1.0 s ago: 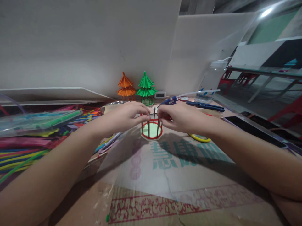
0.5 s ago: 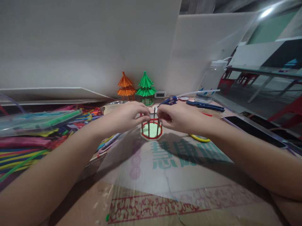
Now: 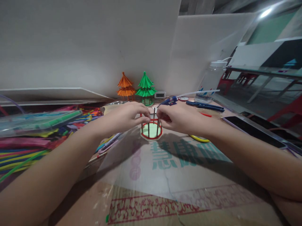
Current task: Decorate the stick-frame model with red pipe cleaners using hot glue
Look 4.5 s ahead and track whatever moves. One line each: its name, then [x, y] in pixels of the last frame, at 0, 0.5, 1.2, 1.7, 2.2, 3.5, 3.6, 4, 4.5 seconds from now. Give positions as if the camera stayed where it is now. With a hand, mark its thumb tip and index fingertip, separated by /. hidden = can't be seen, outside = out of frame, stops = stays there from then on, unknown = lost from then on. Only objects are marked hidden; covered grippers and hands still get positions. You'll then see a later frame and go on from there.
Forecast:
long red pipe cleaner: [156, 114] [159, 113] hidden hidden hidden hidden hidden hidden [172, 104]
short red pipe cleaner piece: hidden hidden hidden hidden hidden hidden [167, 111] [156, 100] hidden
scissors with yellow and red handles: [195, 137] [195, 137] [195, 137] [195, 137] hidden [191, 127] [191, 128] [192, 114] [183, 128]
left hand: [150, 119]/[150, 120] [153, 116]/[156, 117] [173, 109]/[175, 96] [159, 99]/[155, 108] [149, 89]/[145, 95] [166, 115]/[163, 118] [165, 115]/[163, 118] [156, 103]/[152, 105] [130, 100]/[137, 101]
right hand: [161, 120]/[160, 119] [160, 117]/[159, 116] [176, 97]/[175, 99] [199, 96]/[197, 89] unknown

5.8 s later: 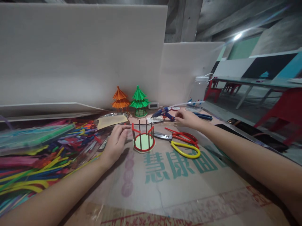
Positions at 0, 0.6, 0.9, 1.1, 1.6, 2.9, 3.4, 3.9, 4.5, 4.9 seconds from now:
blue hot glue gun: [163, 112] [166, 109] [174, 106] [173, 114] [170, 123] hidden hidden hidden [175, 118] [175, 118]
left hand: [126, 130]/[130, 129] [139, 141]/[136, 138] [139, 142]/[135, 139] [139, 142]/[135, 138] [139, 143]/[136, 138] [139, 142]/[135, 138] [139, 142]/[135, 138] [138, 141]/[135, 138] stops
right hand: [174, 120]/[174, 118] [165, 115]/[167, 117] [168, 113]/[168, 115] [170, 126]/[169, 125] [162, 131]/[173, 137] unknown

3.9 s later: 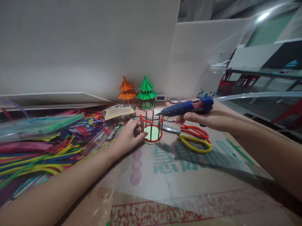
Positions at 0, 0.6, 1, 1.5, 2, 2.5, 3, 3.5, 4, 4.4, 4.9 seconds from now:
short red pipe cleaner piece: hidden hidden hidden hidden hidden hidden [127, 110] [154, 100] [150, 107] [153, 113] [150, 123]
blue hot glue gun: hidden [191, 108] [190, 108] [191, 108] [189, 104] [187, 101] [173, 104] stops
left hand: [146, 132]/[143, 129] [145, 131]/[141, 130] [145, 131]/[141, 130] [145, 131]/[142, 129] [145, 131]/[141, 130] [146, 131]/[143, 130] [130, 115]/[135, 114] [154, 105]/[153, 84] [150, 111]/[157, 92] [152, 115]/[156, 99] [153, 131]/[152, 125]

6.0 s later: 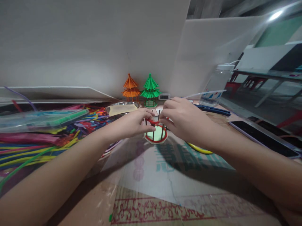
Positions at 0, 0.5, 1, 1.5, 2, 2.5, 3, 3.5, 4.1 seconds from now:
left hand: [156, 129]/[153, 128] [156, 129]/[153, 128] [156, 129]/[152, 128] [162, 123]/[162, 118] [158, 122]/[161, 123] [159, 122]/[161, 122] [161, 122]/[160, 122] [161, 123]/[161, 123] [146, 130]/[142, 131]
right hand: [161, 117]/[163, 121] [165, 133]/[166, 135] [161, 132]/[160, 136] [162, 132]/[161, 138] [162, 132]/[163, 139] [161, 132]/[163, 139] [161, 132]/[163, 140] [161, 132]/[163, 139] [161, 133]/[160, 137]

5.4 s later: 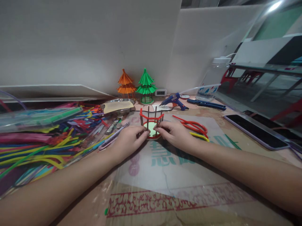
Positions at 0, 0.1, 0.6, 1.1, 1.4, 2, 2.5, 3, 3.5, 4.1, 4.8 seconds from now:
left hand: [147, 133]/[147, 136] [147, 133]/[147, 136] [148, 133]/[147, 137] [148, 133]/[145, 139] [148, 133]/[145, 138] [147, 133]/[147, 136] [146, 131]/[145, 134] [155, 123]/[156, 107] [150, 121]/[157, 115] [149, 122]/[157, 118] [149, 124]/[158, 120]
right hand: [156, 129]/[154, 131] [156, 129]/[154, 132] [161, 126]/[162, 130] [148, 115]/[152, 116] [163, 118]/[167, 126] [156, 129]/[156, 133] stops

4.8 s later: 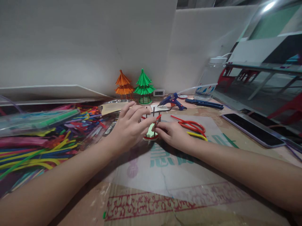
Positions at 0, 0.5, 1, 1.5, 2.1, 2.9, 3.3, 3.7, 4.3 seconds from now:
left hand: [147, 124]/[156, 121] [146, 122]/[146, 117] [146, 122]/[147, 118] [146, 122]/[146, 120] [146, 125]/[155, 120] [146, 126]/[157, 121] [146, 125]/[144, 115] [143, 133]/[141, 131] [142, 131]/[141, 132]
right hand: [154, 129]/[154, 134] [154, 130]/[155, 135] [153, 130]/[155, 135] [153, 130]/[155, 135] [154, 129]/[154, 134] [154, 130]/[153, 134] [158, 126]/[159, 131] [160, 127]/[156, 126] [156, 130]/[154, 130]

